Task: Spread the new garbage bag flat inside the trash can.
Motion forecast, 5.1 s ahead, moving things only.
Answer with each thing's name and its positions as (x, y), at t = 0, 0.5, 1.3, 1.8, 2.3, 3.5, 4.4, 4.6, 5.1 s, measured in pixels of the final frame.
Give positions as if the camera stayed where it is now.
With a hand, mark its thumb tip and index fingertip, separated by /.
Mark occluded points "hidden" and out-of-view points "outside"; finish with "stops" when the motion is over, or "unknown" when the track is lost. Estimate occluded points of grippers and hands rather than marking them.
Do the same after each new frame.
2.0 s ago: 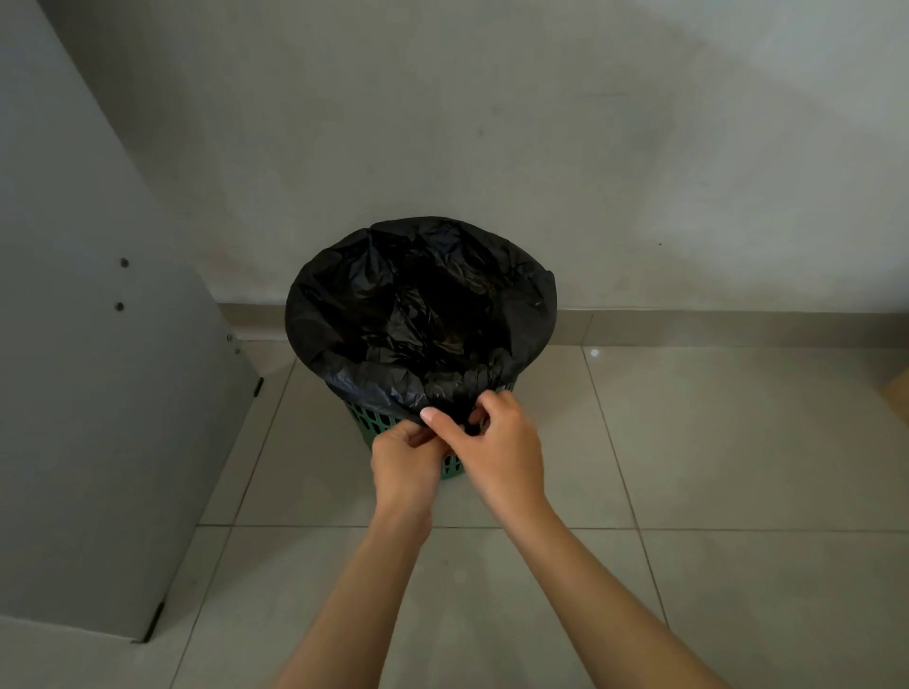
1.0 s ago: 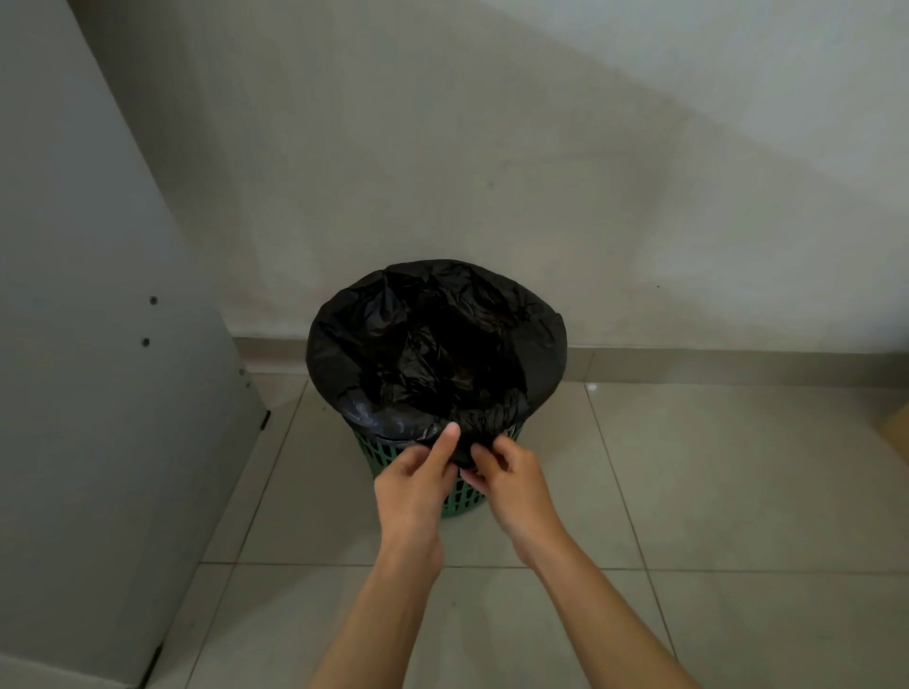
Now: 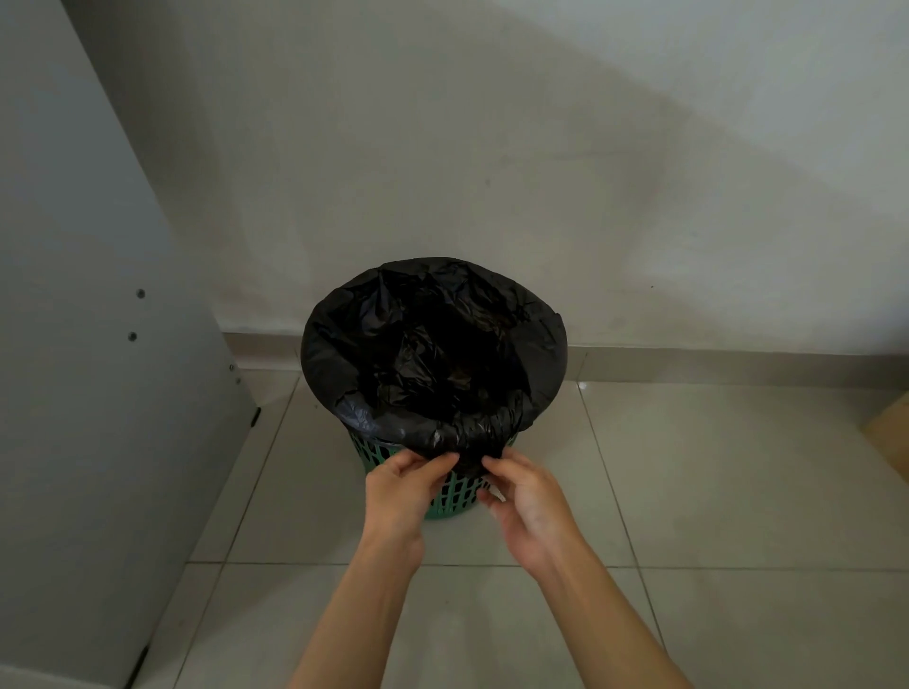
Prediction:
green mesh trash can: (430, 443) (430, 443) (444, 434) (444, 430) (442, 429) (432, 433) (439, 445) (439, 442) (436, 433)
left hand: (457, 457)/(451, 451) (469, 457)/(471, 443) (464, 421)/(453, 387) (472, 422)/(466, 404) (459, 425)/(468, 406) (450, 424)/(446, 408) (432, 427)/(426, 408) (419, 421)/(416, 400) (442, 426)/(458, 401)
right hand: (479, 459)/(471, 443) (475, 439)/(468, 431) (475, 439)/(485, 422) (477, 439)/(481, 423) (483, 423)/(476, 418) (474, 434)/(471, 419) (499, 440)/(501, 428) (514, 398)/(506, 395) (485, 434)/(472, 418)

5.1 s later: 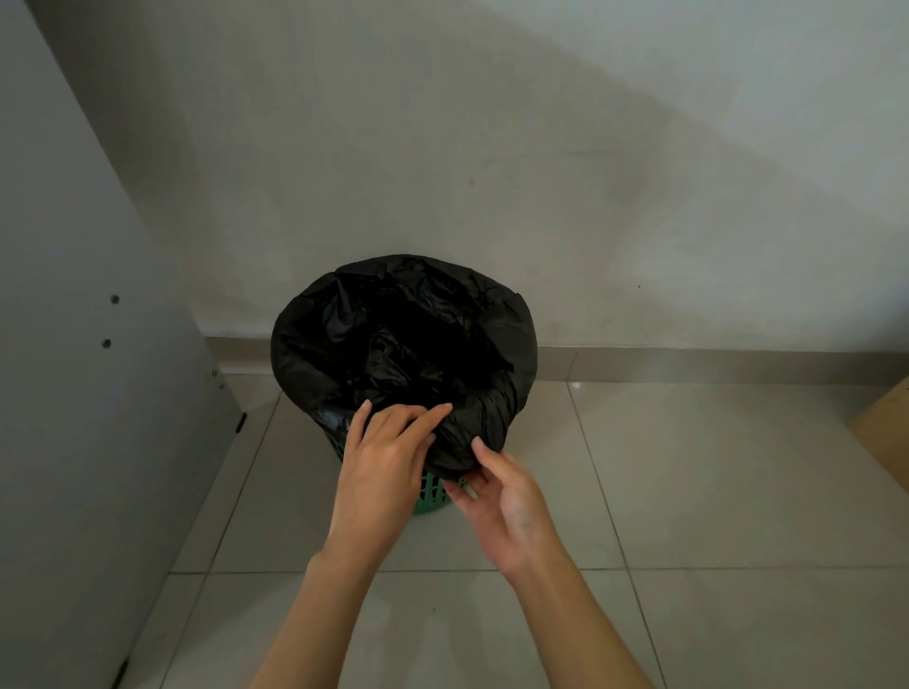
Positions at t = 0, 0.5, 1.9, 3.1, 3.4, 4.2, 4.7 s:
left hand: (423, 432)/(441, 406) (421, 432)/(441, 404) (443, 463)/(447, 409) (429, 436)/(447, 404) stops
right hand: (468, 439)/(455, 423) (442, 474)/(437, 446) (451, 451)/(447, 446) (447, 440)/(439, 433) (453, 441)/(457, 441) (458, 407)/(447, 418) (454, 414)/(456, 425)

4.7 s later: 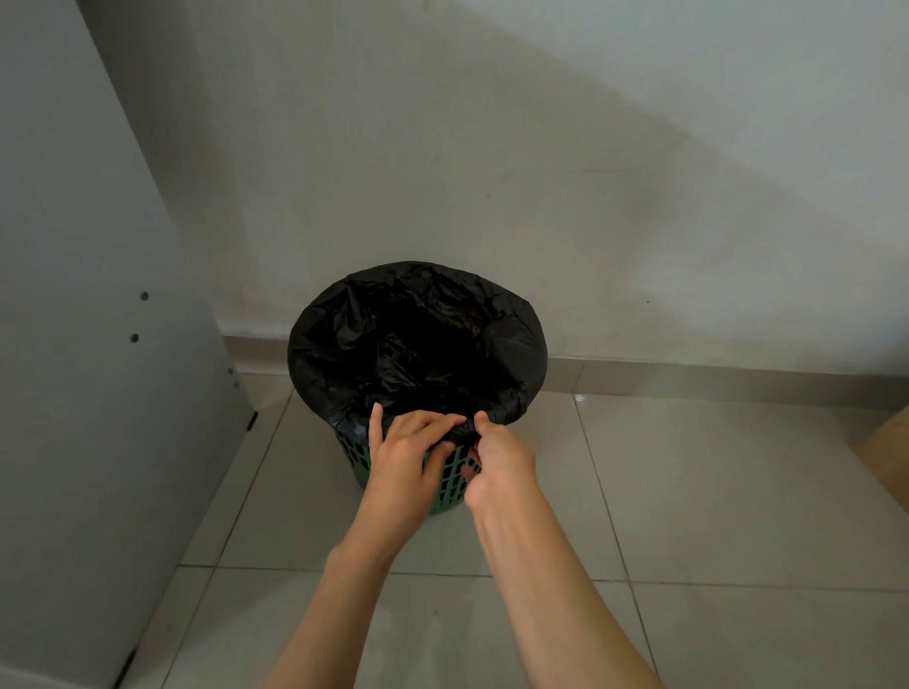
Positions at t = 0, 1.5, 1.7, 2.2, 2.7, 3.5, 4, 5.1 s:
black garbage bag: (418, 349) (408, 348) (404, 352) (413, 349) (414, 358) (417, 362) (415, 370) (426, 360)
green mesh trash can: (419, 440) (413, 437) (416, 445) (412, 438) (410, 455) (413, 460) (408, 467) (421, 450)
left hand: (444, 434)/(462, 409) (461, 430)/(450, 409) (426, 406)/(426, 394) (448, 429)/(451, 402) (338, 427)/(348, 435) (371, 443)/(368, 447) (360, 449)/(360, 446) (420, 471)/(444, 446)
right hand: (466, 419)/(466, 430) (483, 394)/(497, 396) (486, 394)/(491, 393) (476, 440)/(454, 443) (437, 449)/(447, 450) (462, 444)/(460, 455) (438, 456)/(447, 445) (442, 445)/(448, 446)

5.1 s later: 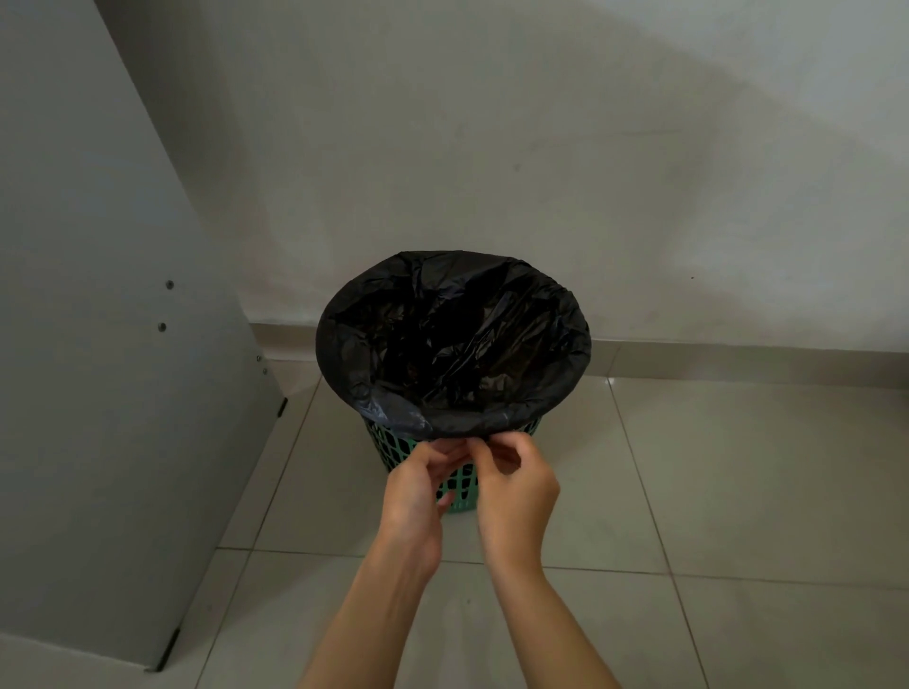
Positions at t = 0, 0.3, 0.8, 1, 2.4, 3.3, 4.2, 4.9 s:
left hand: (449, 461)/(474, 435) (435, 437)/(459, 447) (466, 423)/(459, 405) (468, 422)/(462, 405) (467, 423)/(475, 407) (468, 422)/(477, 393) (340, 429)/(347, 432) (391, 420)/(390, 420)
right hand: (472, 434)/(478, 435) (492, 429)/(486, 434) (515, 430)/(507, 431) (510, 426)/(503, 428) (496, 401)/(484, 412) (501, 382)/(492, 394) (481, 429)/(472, 397) (456, 408)/(448, 386)

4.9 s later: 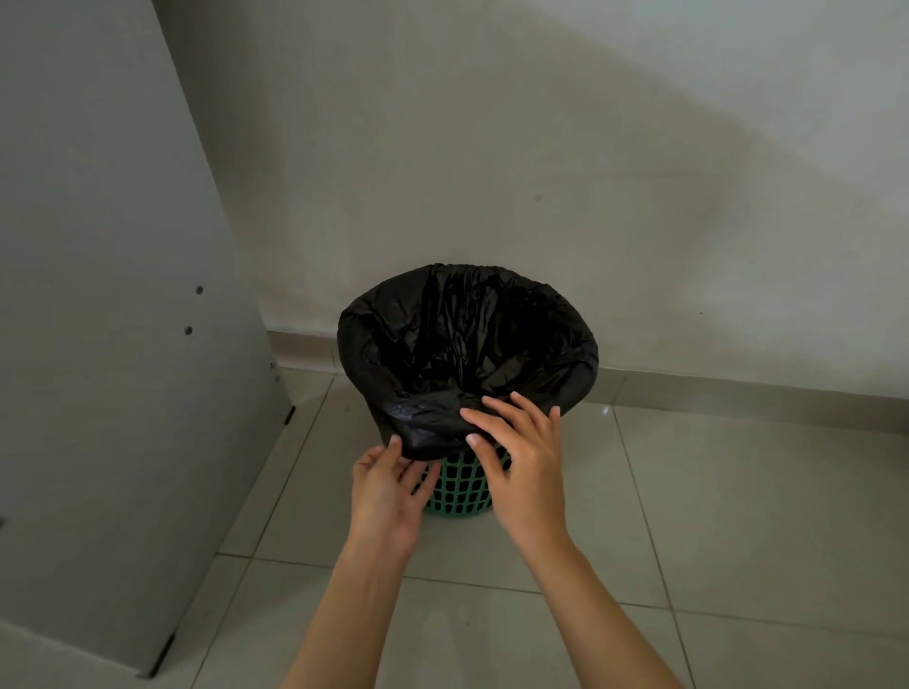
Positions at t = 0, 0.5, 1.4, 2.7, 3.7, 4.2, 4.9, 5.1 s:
black garbage bag: (466, 357) (467, 356) (469, 365) (474, 365) (474, 373) stops
green mesh trash can: (456, 453) (459, 456) (459, 464) (469, 468) stops
left hand: (406, 436)/(405, 436) (443, 438)/(429, 435) (451, 454)/(453, 464) (475, 448)/(471, 424) (479, 472)/(501, 482) (502, 489)/(509, 493) (492, 487)/(492, 481) (493, 484)/(493, 483)
right hand: (473, 428)/(465, 406) (483, 434)/(474, 413) (478, 461)/(466, 457) (513, 467)/(515, 464) (507, 466)/(505, 465) (498, 493)/(506, 482) (493, 467)/(489, 480) (489, 470)/(498, 480)

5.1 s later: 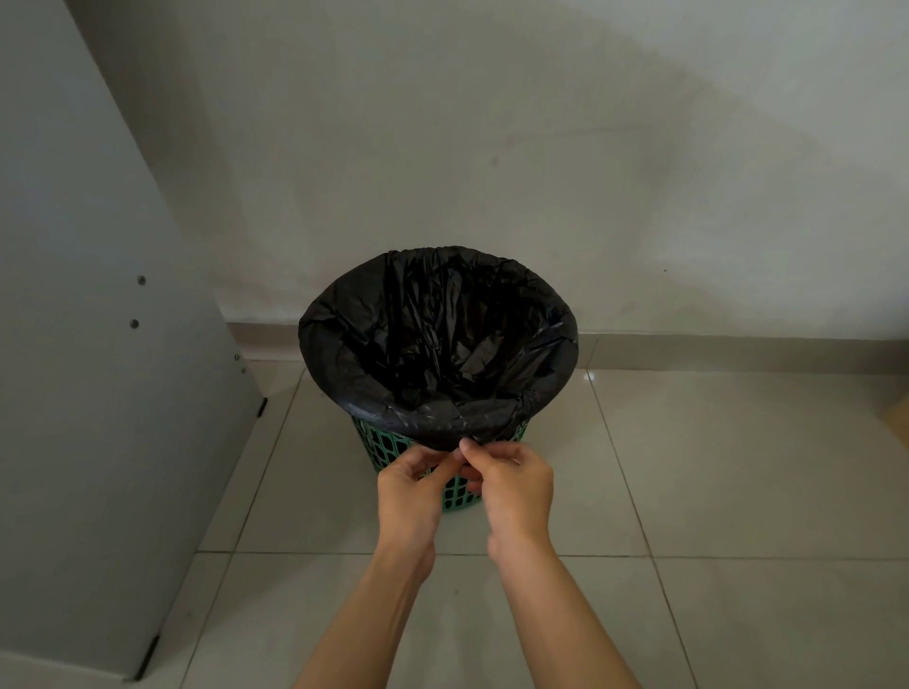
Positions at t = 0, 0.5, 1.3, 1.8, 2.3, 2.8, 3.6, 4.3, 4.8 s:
left hand: (466, 451)/(467, 450) (452, 453)/(463, 455) (450, 452)/(456, 447) (459, 445)/(468, 447) (455, 432)/(452, 431) (472, 426)/(472, 410) (469, 422)/(472, 407) (469, 422)/(472, 406) (462, 420)/(468, 404)
right hand: (462, 439)/(472, 447) (459, 447)/(466, 448) (459, 449)/(456, 449) (454, 445)/(453, 452) (465, 434)/(466, 428) (500, 431)/(497, 410) (492, 424)/(495, 417) (495, 430)/(489, 422) (487, 389)/(476, 402)

